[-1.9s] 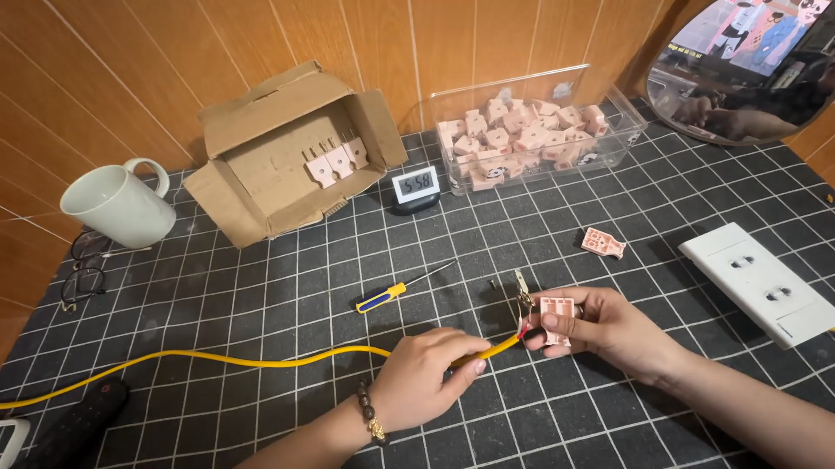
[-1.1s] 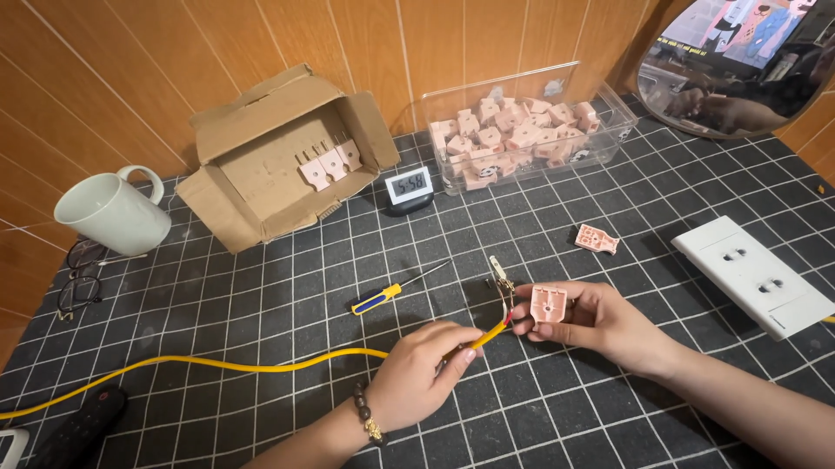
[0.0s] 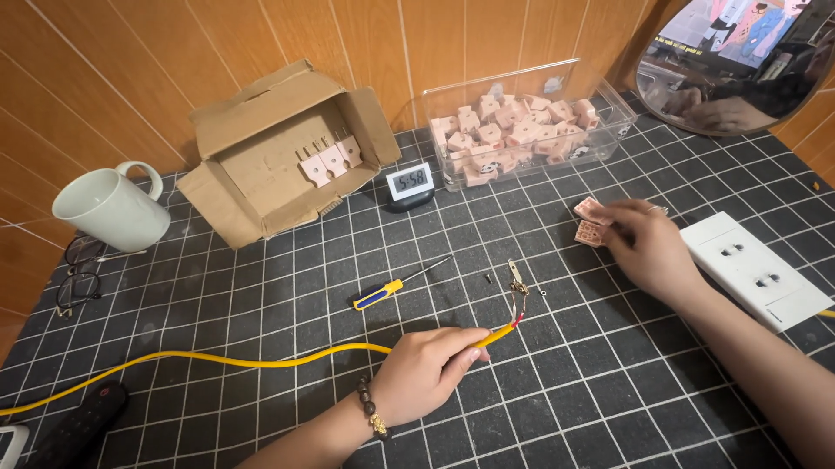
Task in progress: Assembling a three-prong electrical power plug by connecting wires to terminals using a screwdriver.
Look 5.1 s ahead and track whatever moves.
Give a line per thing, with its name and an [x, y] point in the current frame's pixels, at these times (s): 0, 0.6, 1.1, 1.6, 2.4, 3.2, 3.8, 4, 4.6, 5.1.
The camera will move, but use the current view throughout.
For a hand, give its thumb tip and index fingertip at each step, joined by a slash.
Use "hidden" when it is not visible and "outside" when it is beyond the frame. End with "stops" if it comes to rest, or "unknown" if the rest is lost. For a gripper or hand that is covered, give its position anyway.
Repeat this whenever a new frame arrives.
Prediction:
yellow power cable: [260, 365] [258, 365] [258, 366] [261, 367] [271, 364] [267, 375] [267, 378] [266, 382] [277, 388] [279, 390]
pink ribbed plug base half: [590, 234] [571, 269] [567, 268] [537, 273] [532, 273] [526, 282] [528, 290] [530, 290] [529, 294] [528, 297]
left hand: [472, 351]/[490, 335] [474, 351]/[492, 335] [477, 347]/[494, 324] [479, 344]/[499, 317] [466, 332]/[497, 312] [459, 334]/[491, 315] [461, 340]/[493, 320] [463, 342]/[495, 321] [474, 359]/[504, 335] [480, 365]/[508, 340]
right hand: [605, 229]/[592, 211] [569, 281]/[565, 260] [558, 274]/[552, 270] [529, 273]/[509, 262] [540, 291]/[507, 254] [525, 304]/[500, 265] [517, 302]/[499, 275] [521, 296]/[499, 277] stops

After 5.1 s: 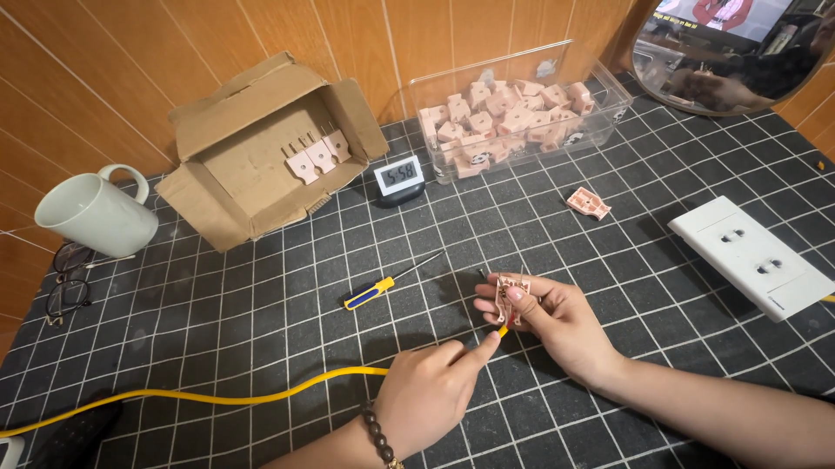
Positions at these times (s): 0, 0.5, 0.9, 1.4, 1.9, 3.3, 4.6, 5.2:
yellow power cable: [261, 400] [259, 396] [261, 394] [225, 393] [253, 393] [258, 390] [255, 390] [247, 378]
yellow and blue screwdriver: [384, 285] [384, 285] [384, 285] [384, 285] [384, 285] [384, 285] [384, 285] [375, 270]
pink ribbed plug base half: [511, 298] [509, 307] [509, 314] [506, 313] [507, 317] [522, 297] [556, 228] [556, 228]
metal plug prong: hidden hidden hidden hidden hidden hidden [512, 282] [530, 272]
left hand: [468, 366]/[497, 339] [485, 298]/[487, 283] [508, 286]/[509, 286] [523, 263]/[514, 281] [596, 218]/[600, 225] [488, 357]/[485, 337] [486, 358]/[485, 348] [369, 280]/[385, 255]
right hand: [509, 293]/[486, 278] [507, 299]/[479, 297] [506, 301]/[481, 309] [499, 307]/[477, 315] [501, 311]/[480, 323] [518, 294]/[494, 281] [524, 303]/[514, 284] [536, 266]/[528, 260]

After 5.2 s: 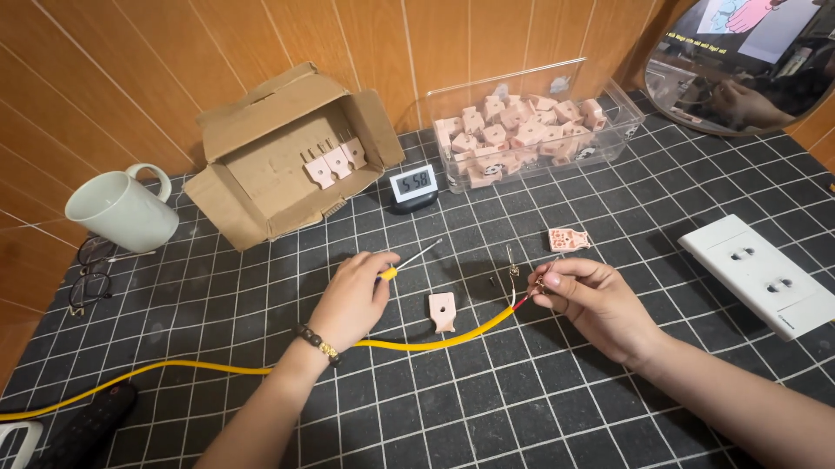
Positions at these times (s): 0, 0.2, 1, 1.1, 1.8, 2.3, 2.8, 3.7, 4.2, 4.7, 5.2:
yellow and blue screwdriver: [388, 274] [392, 256] [446, 297] [446, 297] [451, 311] [451, 302] [449, 301] [460, 367] [465, 368] [430, 300] [452, 311]
metal plug prong: [540, 281] [541, 281] [543, 276] [543, 276] [537, 285] [537, 281] [536, 280] [534, 278] [510, 277] stops
metal plug prong: [511, 264] [511, 264] [511, 264] [511, 264] [511, 264] [511, 264] [511, 264] [511, 268] [534, 296] [533, 295] [533, 289]
left hand: [382, 282]/[398, 259] [378, 254]/[390, 241] [440, 300]/[451, 291] [440, 301]/[446, 291] [447, 315]/[456, 317] [443, 308]/[462, 288] [443, 305]/[452, 292] [480, 348]/[464, 345] [489, 402]/[491, 324] [424, 297]/[450, 291] [448, 321]/[453, 300]
right hand: [546, 276]/[538, 269] [547, 276]/[541, 269] [551, 273]/[540, 265] [551, 280]/[544, 274] [545, 287]/[535, 278] [543, 283]/[538, 275] [541, 285]/[536, 279] [542, 274]/[539, 271] [538, 294]/[524, 288] [539, 289]/[528, 283] [536, 290]/[528, 282]

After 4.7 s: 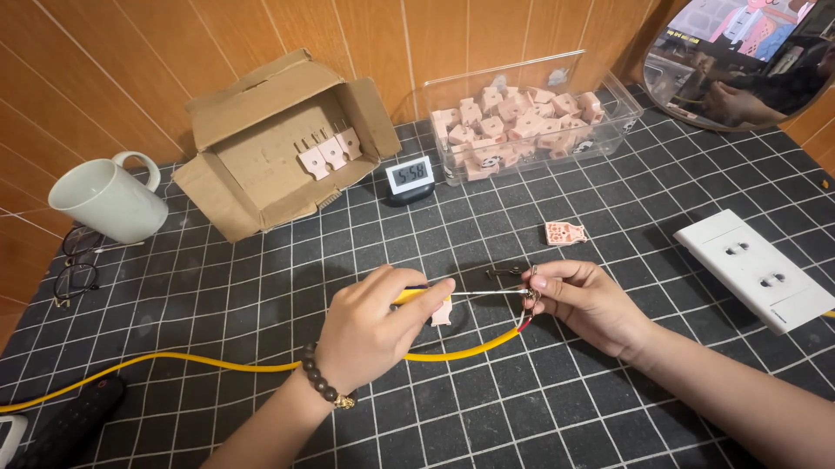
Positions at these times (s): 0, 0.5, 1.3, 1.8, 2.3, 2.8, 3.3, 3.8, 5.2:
yellow power cable: [264, 369] [265, 365] [263, 362] [256, 345] [255, 342] [220, 313] stops
yellow and blue screwdriver: [428, 294] [450, 306] [455, 351] [442, 339] [436, 334] [456, 368] [458, 380] [444, 370] [444, 297]
pink ribbed plug base half: [565, 233] [565, 233] [565, 233] [565, 233] [565, 233] [565, 233] [565, 233] [546, 259] [552, 274]
metal plug prong: [531, 289] [531, 284] [532, 284] [533, 273] [524, 288] [503, 334] [498, 353] [493, 340] [538, 263]
left hand: [422, 292]/[449, 286] [446, 316]/[452, 295] [476, 351]/[464, 329] [457, 315]/[452, 315] [455, 308]/[448, 305] [480, 339]/[498, 318] [463, 332]/[476, 345] [476, 339]/[476, 335] [449, 306]/[444, 294]
right hand: [537, 284]/[526, 277] [534, 284]/[526, 277] [541, 278]/[532, 271] [547, 263]/[539, 277] [535, 283]/[530, 286] [513, 338]/[496, 329] [551, 261]/[539, 232] [537, 279]/[546, 252] [535, 273]/[520, 275]

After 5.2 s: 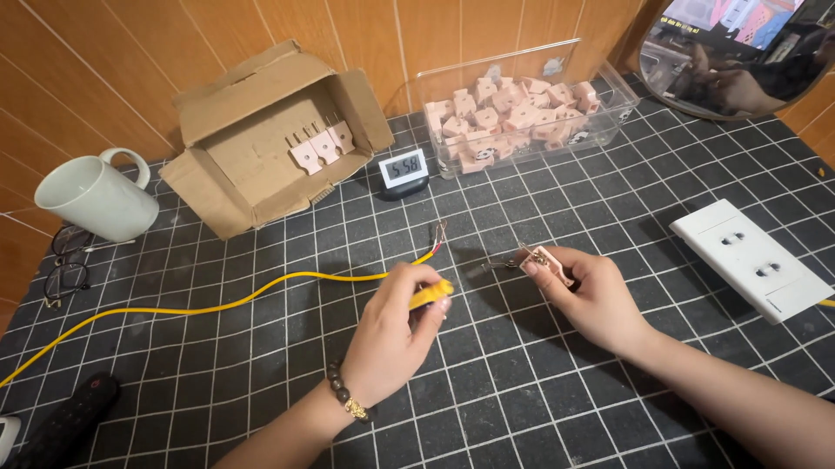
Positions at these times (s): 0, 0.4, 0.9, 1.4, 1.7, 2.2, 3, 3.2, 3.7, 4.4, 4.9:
yellow and blue screwdriver: [438, 290] [453, 308] [454, 310] [462, 313] [463, 314] [464, 315] [455, 313] [461, 317] [450, 299] [432, 301] [437, 328]
pink ribbed plug base half: [547, 266] [552, 265] [547, 274] [548, 275] [544, 277] [548, 275] [548, 278] [549, 277] [554, 253] [539, 287] [526, 296]
metal plug prong: [505, 264] [505, 264] [505, 264] [505, 264] [505, 264] [505, 264] [505, 264] [505, 264] [505, 264] [476, 288] [476, 307]
metal plug prong: [534, 255] [536, 255] [530, 263] [530, 263] [525, 267] [525, 263] [529, 266] [531, 265] [548, 235] [533, 263] [521, 276]
left hand: [443, 300]/[439, 288] [455, 319]/[456, 300] [449, 313]/[456, 304] [472, 323]/[475, 308] [472, 328]/[470, 318] [469, 329]/[464, 308] [460, 321]/[466, 302] [469, 328]/[462, 304] [452, 306]/[460, 287] [452, 300]/[458, 280] [456, 318]/[465, 305]
right hand: [530, 266]/[515, 267] [533, 266]/[522, 256] [532, 280]/[524, 275] [536, 283]/[529, 270] [532, 287]/[525, 271] [529, 281]/[518, 272] [534, 285]/[530, 280] [536, 283]/[535, 285] [542, 244]/[518, 253] [533, 281]/[504, 296] [516, 294]/[498, 313]

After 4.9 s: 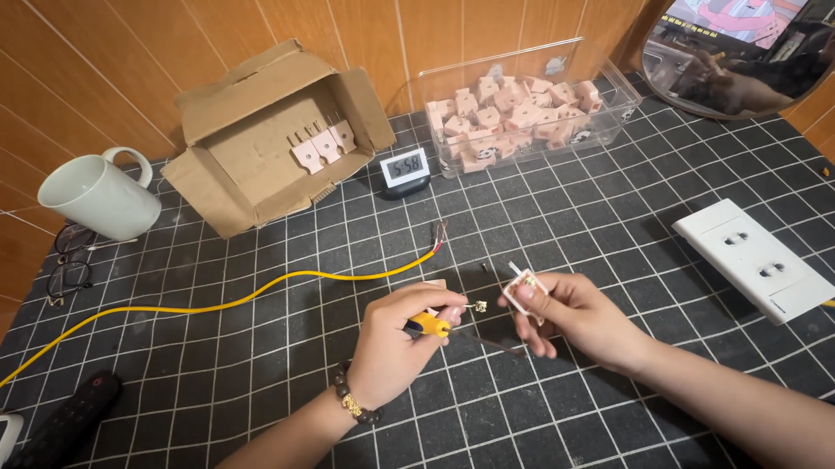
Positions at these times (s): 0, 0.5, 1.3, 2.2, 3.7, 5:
yellow and blue screwdriver: [437, 327] [447, 346] [468, 358] [450, 297] [455, 303] [407, 271]
pink ribbed plug base half: [526, 294] [512, 329] [503, 339] [538, 273] [534, 278] [545, 263]
metal plug prong: [476, 306] [492, 329] [488, 337] [526, 259] [518, 265] [535, 249]
metal plug prong: [522, 275] [499, 313] [494, 325] [536, 255] [526, 261] [548, 245]
left hand: [457, 317]/[465, 304] [470, 331]/[482, 323] [475, 336]/[485, 328] [438, 309]/[448, 291] [451, 308]/[464, 307] [408, 277]/[412, 264]
right hand: [517, 293]/[499, 312] [510, 318]/[501, 352] [495, 346]/[511, 372] [531, 267]/[524, 293] [523, 282]/[528, 315] [540, 254]/[522, 272]

